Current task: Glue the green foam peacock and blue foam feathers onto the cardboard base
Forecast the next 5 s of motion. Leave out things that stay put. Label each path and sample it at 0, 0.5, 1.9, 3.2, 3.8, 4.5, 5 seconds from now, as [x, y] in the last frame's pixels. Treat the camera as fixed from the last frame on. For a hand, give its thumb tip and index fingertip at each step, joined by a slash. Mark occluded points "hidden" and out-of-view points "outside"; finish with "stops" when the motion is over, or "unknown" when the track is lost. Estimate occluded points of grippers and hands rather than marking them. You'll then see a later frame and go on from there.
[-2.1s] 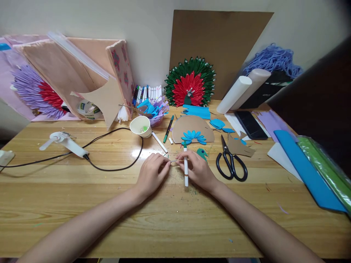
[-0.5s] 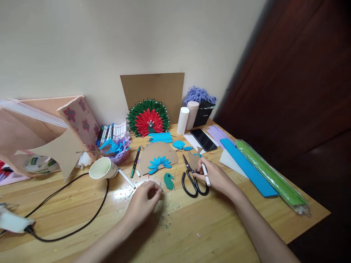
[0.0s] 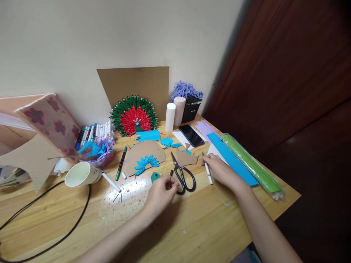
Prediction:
black scissors: [180, 173] [178, 172] [177, 169] [177, 172] [173, 188] stops
tiny thin stick: hidden hidden [167, 175] [169, 175] [152, 161] stops
left hand: [177, 183]/[177, 188] [166, 169]/[165, 174] [170, 176]/[170, 180] [168, 175]/[170, 177] [152, 159]/[153, 164] stops
right hand: [209, 164]/[203, 165] [183, 175]/[182, 174] [169, 177]/[173, 168] [167, 180]/[173, 172] [181, 189]/[169, 195] [175, 195]/[174, 199] [174, 196]/[175, 198]

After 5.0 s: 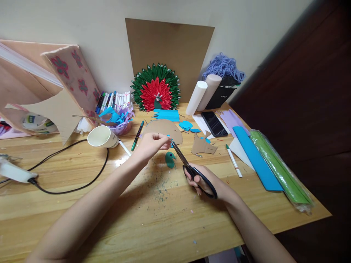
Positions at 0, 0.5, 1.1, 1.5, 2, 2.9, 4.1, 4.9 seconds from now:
tiny thin stick: [172, 140] [171, 140] [172, 140] [172, 139] [172, 139] [172, 138] [173, 141] [177, 145]
left hand: [171, 138]/[172, 143] [172, 139]/[171, 144] [171, 139]/[170, 143] [173, 139]/[172, 144] [173, 139]/[172, 143] [173, 138]/[171, 143] [173, 141]/[172, 146] [180, 144]/[177, 149]
right hand: [195, 178]/[189, 179] [185, 180]/[189, 179] [183, 177]/[189, 180] [187, 177]/[186, 179] [182, 176]/[188, 180] [182, 175]/[186, 179] [188, 177]/[188, 179] [185, 175]/[188, 177]

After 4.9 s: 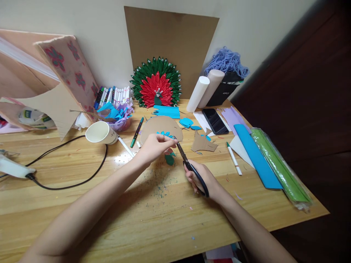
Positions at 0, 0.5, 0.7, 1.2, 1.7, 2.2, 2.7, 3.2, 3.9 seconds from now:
white marker with green tip: [234, 159] [234, 159] [234, 159] [234, 159] [228, 148] [155, 172] [155, 166] [158, 160] [166, 177]
black scissors: [190, 167] [200, 156] [207, 157] [204, 151] [204, 156] stops
tiny thin stick: [177, 142] [178, 143] hidden hidden hidden [143, 176] [143, 173] [145, 170] [148, 167]
left hand: [180, 141]/[177, 146] [180, 143]/[177, 146] [181, 146]/[178, 148] [189, 155]/[183, 152] [168, 167]/[163, 165] [146, 180]/[141, 177] [141, 190]/[145, 184] [144, 196]/[149, 179] [148, 193]/[150, 172]
right hand: [184, 172]/[188, 174] [194, 158]/[195, 164] [223, 142]/[197, 162] [204, 153]/[208, 153] [228, 152]/[223, 150] [142, 174]/[143, 177] [142, 168]/[146, 171] [152, 155]/[149, 157] [155, 171]/[154, 169]

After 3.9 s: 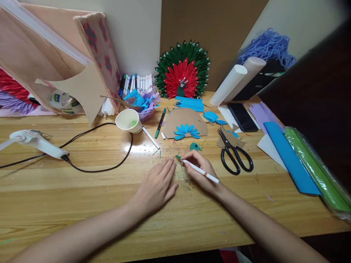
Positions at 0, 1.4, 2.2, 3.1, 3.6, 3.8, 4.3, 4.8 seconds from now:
white marker with green tip: [199, 169] [200, 172] [193, 160] [201, 163] stops
right hand: [185, 163]/[183, 161] [186, 164]/[184, 162] [185, 157]/[179, 154] [190, 155]/[182, 149] [184, 160]/[179, 159] [185, 160]/[179, 160] [184, 159]/[179, 159] [186, 157]/[181, 155]

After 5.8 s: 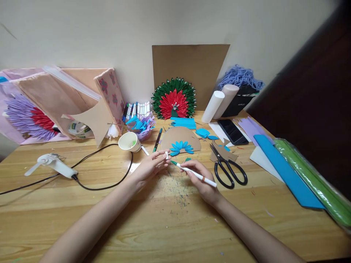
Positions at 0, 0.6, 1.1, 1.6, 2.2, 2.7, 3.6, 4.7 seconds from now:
white marker with green tip: [195, 174] [199, 178] [208, 157] [202, 157] stops
small white marker cap: [167, 156] [172, 166] [202, 142] stops
green peacock body cutout: [188, 159] [188, 159] [188, 159] [189, 164] [145, 181] [81, 182] [36, 203] [39, 202]
white hot glue gun: [58, 166] [58, 166] [58, 166] [58, 166] [58, 166] [58, 166] [56, 169] [60, 186]
left hand: [168, 155]/[171, 151] [176, 167]/[175, 171] [175, 165]/[175, 165] [160, 181]/[162, 185] [146, 184]/[155, 178] [77, 188]/[79, 188] [31, 208]/[41, 206] [39, 206]/[49, 202]
right hand: [187, 171]/[182, 166] [190, 175]/[184, 174] [208, 159]/[199, 156] [187, 171]/[191, 163] [146, 191]/[145, 184] [103, 172]/[103, 170] [53, 179]/[58, 178] [59, 199]/[73, 202]

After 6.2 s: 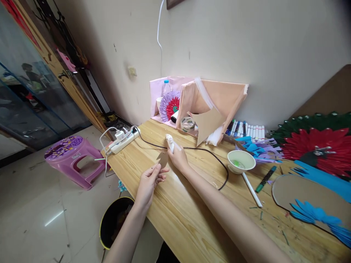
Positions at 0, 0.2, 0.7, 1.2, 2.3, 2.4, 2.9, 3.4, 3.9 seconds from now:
tiny thin stick: hidden hidden hidden [291, 228] [293, 234] [294, 234] [306, 230] [299, 229] [299, 230]
green peacock body cutout: [163, 159] [180, 166] [265, 192] [265, 199] [269, 202] [270, 202] [280, 213] [284, 218] [284, 219]
left hand: [162, 165]/[165, 166] [177, 173]/[178, 166] [265, 191]/[253, 178] [263, 198]/[251, 192] [267, 202]/[255, 192] [265, 202]/[255, 192] [272, 212]/[265, 202] [276, 218]/[269, 207] [277, 218]/[269, 208]
right hand: [169, 149]/[169, 149] [184, 161]/[184, 156] [341, 234]/[324, 227] [303, 236]/[301, 234] [303, 244]/[301, 245] [305, 242]/[303, 244] [322, 242]/[313, 236] [312, 240]/[304, 236] [310, 240]/[303, 235]

